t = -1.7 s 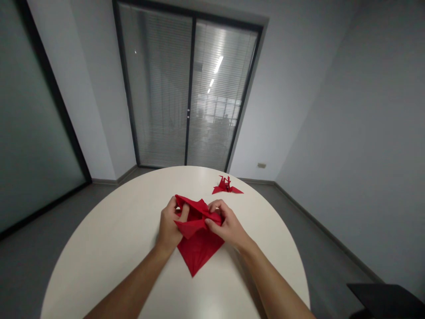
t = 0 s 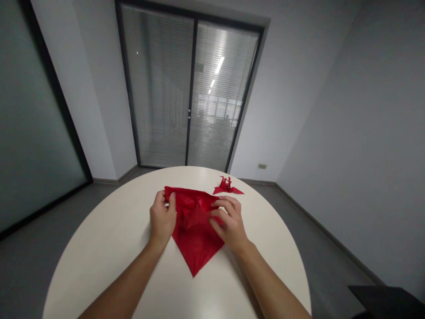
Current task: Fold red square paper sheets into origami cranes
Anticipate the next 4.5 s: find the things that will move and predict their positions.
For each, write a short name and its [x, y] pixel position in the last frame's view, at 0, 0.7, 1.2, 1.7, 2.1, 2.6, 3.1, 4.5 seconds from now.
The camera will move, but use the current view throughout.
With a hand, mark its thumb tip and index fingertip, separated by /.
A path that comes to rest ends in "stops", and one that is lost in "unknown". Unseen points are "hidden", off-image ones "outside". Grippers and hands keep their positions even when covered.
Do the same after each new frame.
red origami paper (crane / creased sheet): [191, 208] [188, 212] [194, 204] [204, 203] [205, 208] [205, 205] [206, 200] [205, 214]
left hand: [174, 194]/[174, 195] [176, 193]/[175, 194] [182, 197]/[180, 193] [192, 212]/[195, 212] [193, 217]/[193, 222] [191, 214]/[193, 214] [190, 211]/[192, 213] [186, 199]/[189, 198]
right hand: [213, 216]/[210, 218] [208, 227]/[200, 214] [208, 216]/[210, 212] [214, 215]/[207, 208] [216, 211]/[210, 207] [221, 215]/[209, 209] [216, 217]/[211, 215] [230, 195]/[225, 197]

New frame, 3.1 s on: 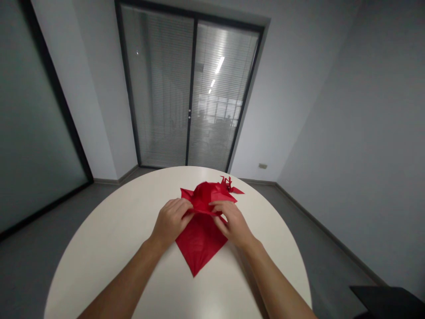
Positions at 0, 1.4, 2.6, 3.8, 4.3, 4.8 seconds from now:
red origami paper (crane / creased sheet): [207, 199] [206, 212] [200, 235] [197, 232] [199, 242] [199, 242]
red origami paper (crane / creased sheet): [233, 188] [233, 188] [233, 188] [223, 192] [209, 213] [207, 219]
left hand: [192, 210]/[193, 212] [188, 198]/[190, 197] [200, 234]/[201, 214] [199, 216]/[199, 204] [203, 216]/[205, 206] [201, 209]/[201, 213]
right hand: [216, 216]/[212, 214] [230, 194]/[225, 196] [213, 218]/[213, 210] [229, 185]/[230, 185] [212, 208]/[212, 201] [210, 224]/[211, 218]

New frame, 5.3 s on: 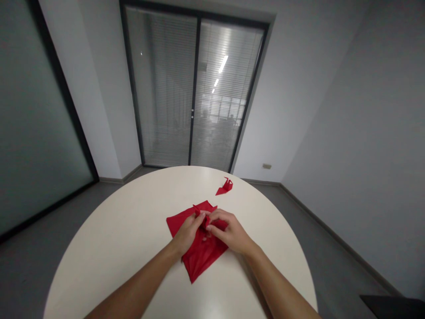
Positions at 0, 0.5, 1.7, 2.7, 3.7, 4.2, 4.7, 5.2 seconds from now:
left hand: [207, 211]/[213, 218] [206, 213]/[213, 213] [207, 215]/[205, 203] [206, 210]/[203, 210] [208, 210]/[207, 210] [208, 211]/[205, 215] stops
right hand: [208, 226]/[205, 224] [211, 215]/[208, 216] [211, 212]/[211, 212] [209, 215]/[209, 208] [218, 212]/[210, 209] [212, 217]/[207, 214] [216, 209]/[214, 213] [219, 209]/[215, 205]

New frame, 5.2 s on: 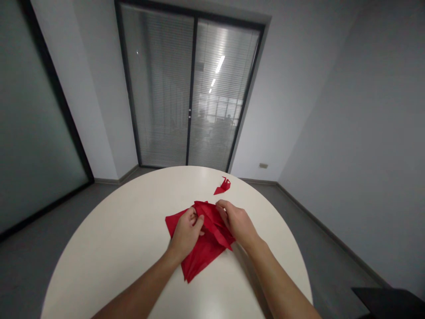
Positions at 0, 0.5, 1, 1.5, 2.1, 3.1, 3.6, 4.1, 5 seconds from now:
red origami paper (crane / creased sheet): [212, 222] [216, 218] [216, 219] [204, 214] [206, 213] [204, 211] [204, 211] [198, 210] [203, 209]
left hand: [206, 214]/[205, 215] [197, 207]/[198, 218] [209, 214]/[203, 203] [201, 210]/[197, 210] [204, 210]/[202, 209] [202, 213]/[196, 203] [199, 212]/[193, 205] [200, 211]/[190, 201] [183, 212]/[190, 201]
right hand: [218, 210]/[214, 206] [224, 203]/[223, 202] [218, 206]/[226, 203] [223, 207]/[220, 202] [212, 212]/[208, 208] [215, 212]/[207, 208] [215, 213]/[212, 211] [214, 216]/[210, 213] [227, 205]/[223, 196]

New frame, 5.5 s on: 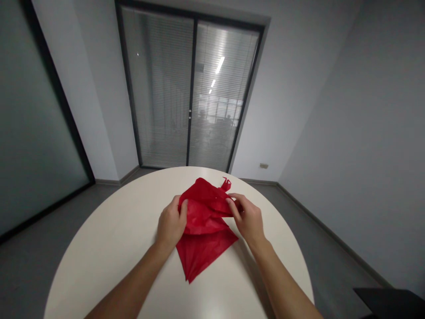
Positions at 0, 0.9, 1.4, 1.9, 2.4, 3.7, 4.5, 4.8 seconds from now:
red origami paper (crane / creased sheet): [205, 206] [204, 213] [211, 204] [212, 206] [210, 206] [206, 235] [199, 238] [201, 242]
left hand: [186, 201]/[188, 203] [191, 201]/[193, 202] [193, 205]/[194, 208] [193, 206]/[194, 210] [198, 205]/[192, 199] [184, 213]/[183, 196] [209, 238]/[204, 218] [207, 234]/[202, 214]
right hand: [229, 201]/[228, 196] [212, 216]/[210, 199] [227, 201]/[220, 206] [233, 198]/[226, 199] [229, 199]/[224, 197] [218, 216]/[217, 219] [205, 221]/[205, 210] [223, 191]/[223, 186]

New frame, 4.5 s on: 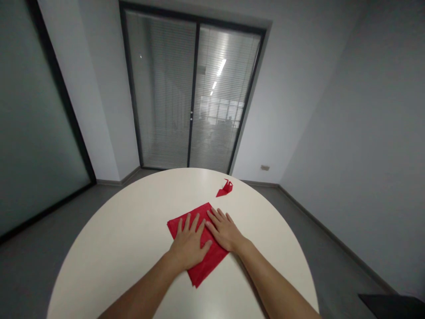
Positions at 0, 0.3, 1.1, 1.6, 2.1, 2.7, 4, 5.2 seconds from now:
red origami crane: [226, 189] [226, 189] [216, 203] [209, 219] [209, 213] [208, 217] [211, 213] [212, 217]
left hand: [209, 241]/[205, 221] [208, 237]/[203, 217] [198, 219]/[195, 204] [205, 222]/[209, 208] [207, 218]/[209, 215] [209, 219]/[212, 210] [203, 216]/[206, 213] [209, 220]/[209, 216]
right hand: [206, 223]/[206, 212] [224, 194]/[224, 188] [221, 199]/[220, 192] [215, 213]/[215, 200] [213, 220]/[213, 216] [209, 222]/[206, 218] [208, 216]/[212, 219] [214, 208]/[214, 206]

